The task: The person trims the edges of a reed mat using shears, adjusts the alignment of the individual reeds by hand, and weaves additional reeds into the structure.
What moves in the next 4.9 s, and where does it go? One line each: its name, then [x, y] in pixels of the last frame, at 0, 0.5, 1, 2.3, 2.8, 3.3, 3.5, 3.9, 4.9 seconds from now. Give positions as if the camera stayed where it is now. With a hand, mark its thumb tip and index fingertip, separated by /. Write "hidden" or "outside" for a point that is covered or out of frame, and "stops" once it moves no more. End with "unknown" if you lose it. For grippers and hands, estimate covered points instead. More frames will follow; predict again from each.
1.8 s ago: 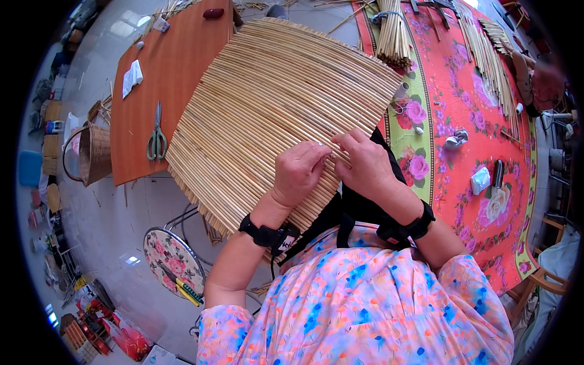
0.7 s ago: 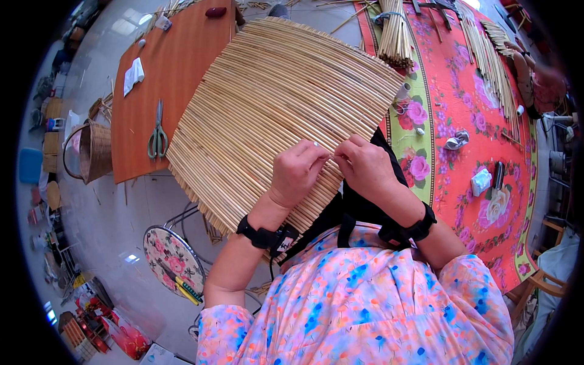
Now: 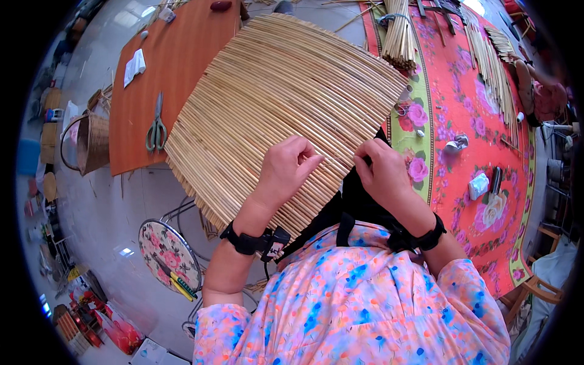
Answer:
left hand: [317, 158]/[310, 156] [331, 156]/[328, 159] [317, 158]/[309, 159] [330, 159]/[328, 157] [328, 153]/[332, 149] [328, 156]/[330, 151] [330, 155]/[331, 152] [317, 159]/[317, 155] [330, 144]/[327, 150]
right hand: [359, 157]/[361, 157] [345, 136]/[346, 144] [348, 147]/[350, 149] [343, 165]/[343, 162] [342, 153]/[341, 141] [340, 153]/[339, 150] [343, 150]/[344, 149] [362, 162]/[364, 159] [350, 140]/[349, 144]

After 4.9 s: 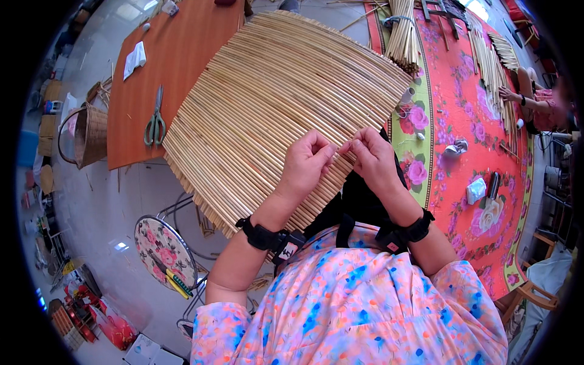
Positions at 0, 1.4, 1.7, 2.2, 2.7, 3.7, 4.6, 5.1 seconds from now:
left hand: [333, 144]/[330, 151] [308, 147]/[321, 133] [320, 164]/[338, 152] [323, 165]/[342, 151] [226, 180]/[224, 159] [174, 268]/[163, 268] [164, 132]/[154, 131] [157, 135]/[153, 138]
right hand: [354, 141]/[352, 146] [377, 172]/[374, 170] [353, 158]/[345, 161] [355, 158]/[352, 165] [368, 140]/[373, 139] [368, 137]/[370, 136] [362, 157]/[366, 157] [355, 159]/[357, 158]

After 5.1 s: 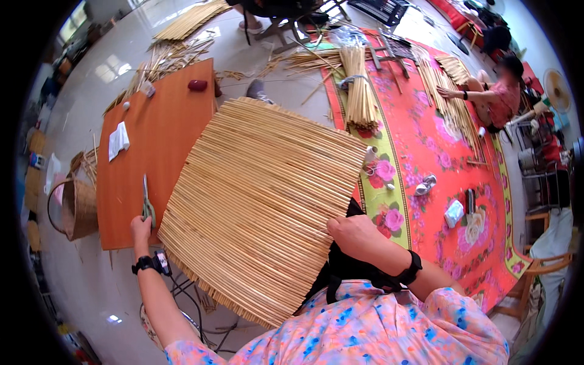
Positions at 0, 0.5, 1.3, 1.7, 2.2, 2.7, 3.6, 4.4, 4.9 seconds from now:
green-handled scissors: [147, 204] [195, 242] [309, 286] [309, 284] [308, 282] [309, 282] [279, 285] [280, 286] [292, 286]
left hand: [149, 220]/[145, 222] [215, 252]/[213, 229] [321, 314]/[327, 305] [321, 309]/[326, 302] [318, 308]/[325, 299] [321, 306]/[328, 297] [288, 315]/[307, 300] [291, 317]/[309, 299] [299, 314]/[315, 303]
right hand: [335, 232]/[338, 231] [333, 230]/[337, 229] [333, 222]/[337, 220] [334, 224]/[338, 222] [334, 228]/[338, 227] [334, 231]/[337, 229] [372, 211]/[375, 208] [312, 216]/[313, 215] [326, 212]/[329, 209]

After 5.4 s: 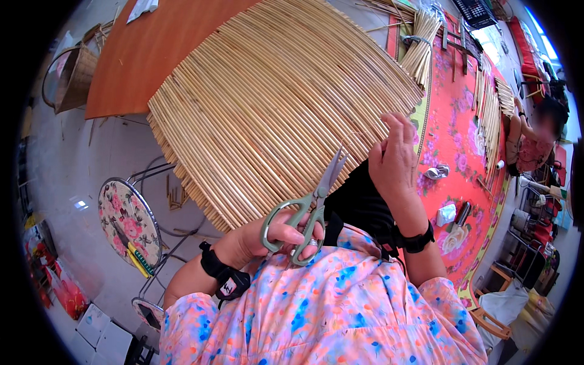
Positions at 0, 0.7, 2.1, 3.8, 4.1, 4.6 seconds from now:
green-handled scissors: [312, 204] [303, 208] [315, 204] [141, 78] [145, 75] [140, 80]
left hand: [300, 238]/[320, 237] [290, 244]/[312, 242] [313, 239]/[321, 234] [147, 90]/[134, 93] [152, 88]/[139, 89] [185, 91]/[181, 82]
right hand: [379, 141]/[385, 116] [348, 147]/[351, 148] [356, 154]/[358, 154] [404, 217]/[410, 204] [415, 185]/[420, 180] [384, 169]/[373, 166]

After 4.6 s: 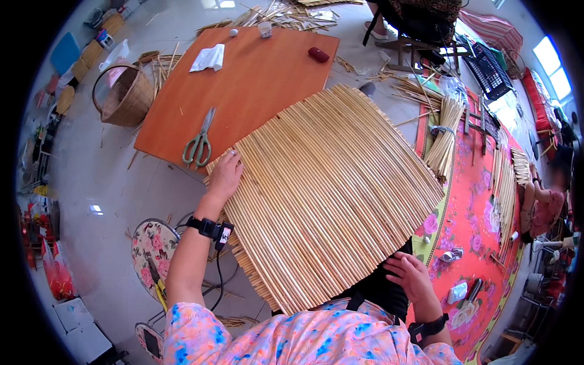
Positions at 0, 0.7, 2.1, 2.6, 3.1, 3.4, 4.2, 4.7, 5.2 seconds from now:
woven reed mat: [326, 193] [328, 194] [331, 196] [315, 190] [320, 194] [344, 179] [302, 57] [360, 199] [347, 210]
left hand: [241, 165]/[238, 154] [238, 164]/[237, 154] [234, 164]/[240, 152] [306, 217]/[302, 180] [332, 270]/[351, 247] [296, 255]/[294, 234] [104, 236]/[109, 208] [250, 205]/[259, 205] [263, 218]/[267, 219]
right hand: [403, 259]/[395, 256] [386, 244]/[378, 241] [389, 241]/[380, 239] [383, 235]/[369, 230] [367, 244]/[362, 245] [370, 257]/[358, 252] [465, 219]/[461, 208] [445, 256]/[428, 257] [429, 263]/[423, 267]

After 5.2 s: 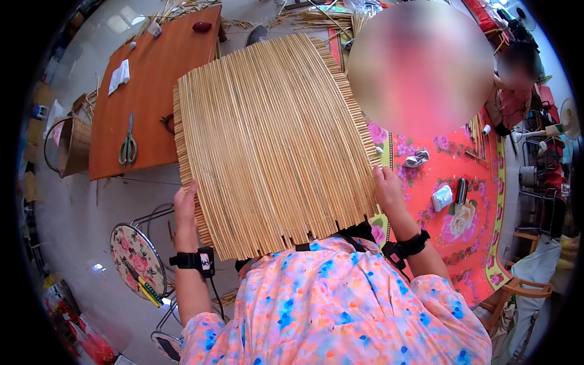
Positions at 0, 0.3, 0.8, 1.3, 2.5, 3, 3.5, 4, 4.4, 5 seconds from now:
woven reed mat: [274, 146] [270, 142] [276, 136] [283, 102] [295, 105] [290, 107] [288, 116] [295, 122] [282, 117] [254, 112]
left hand: [193, 181]/[200, 182] [198, 183]/[199, 180] [199, 179]/[198, 176] [179, 163]/[169, 157] [344, 160]/[347, 156] [350, 165]/[353, 159] [333, 167]/[358, 151] [301, 151]/[304, 124] [172, 163]/[167, 146] [174, 197]/[191, 185]
right hand: [376, 167]/[374, 174] [368, 168]/[371, 174] [355, 146]/[349, 144] [353, 158]/[345, 145] [344, 186]/[340, 169] [345, 188]/[340, 166] [350, 182]/[347, 161] [362, 168]/[358, 150] [360, 153]/[356, 142] [328, 139]/[324, 134]

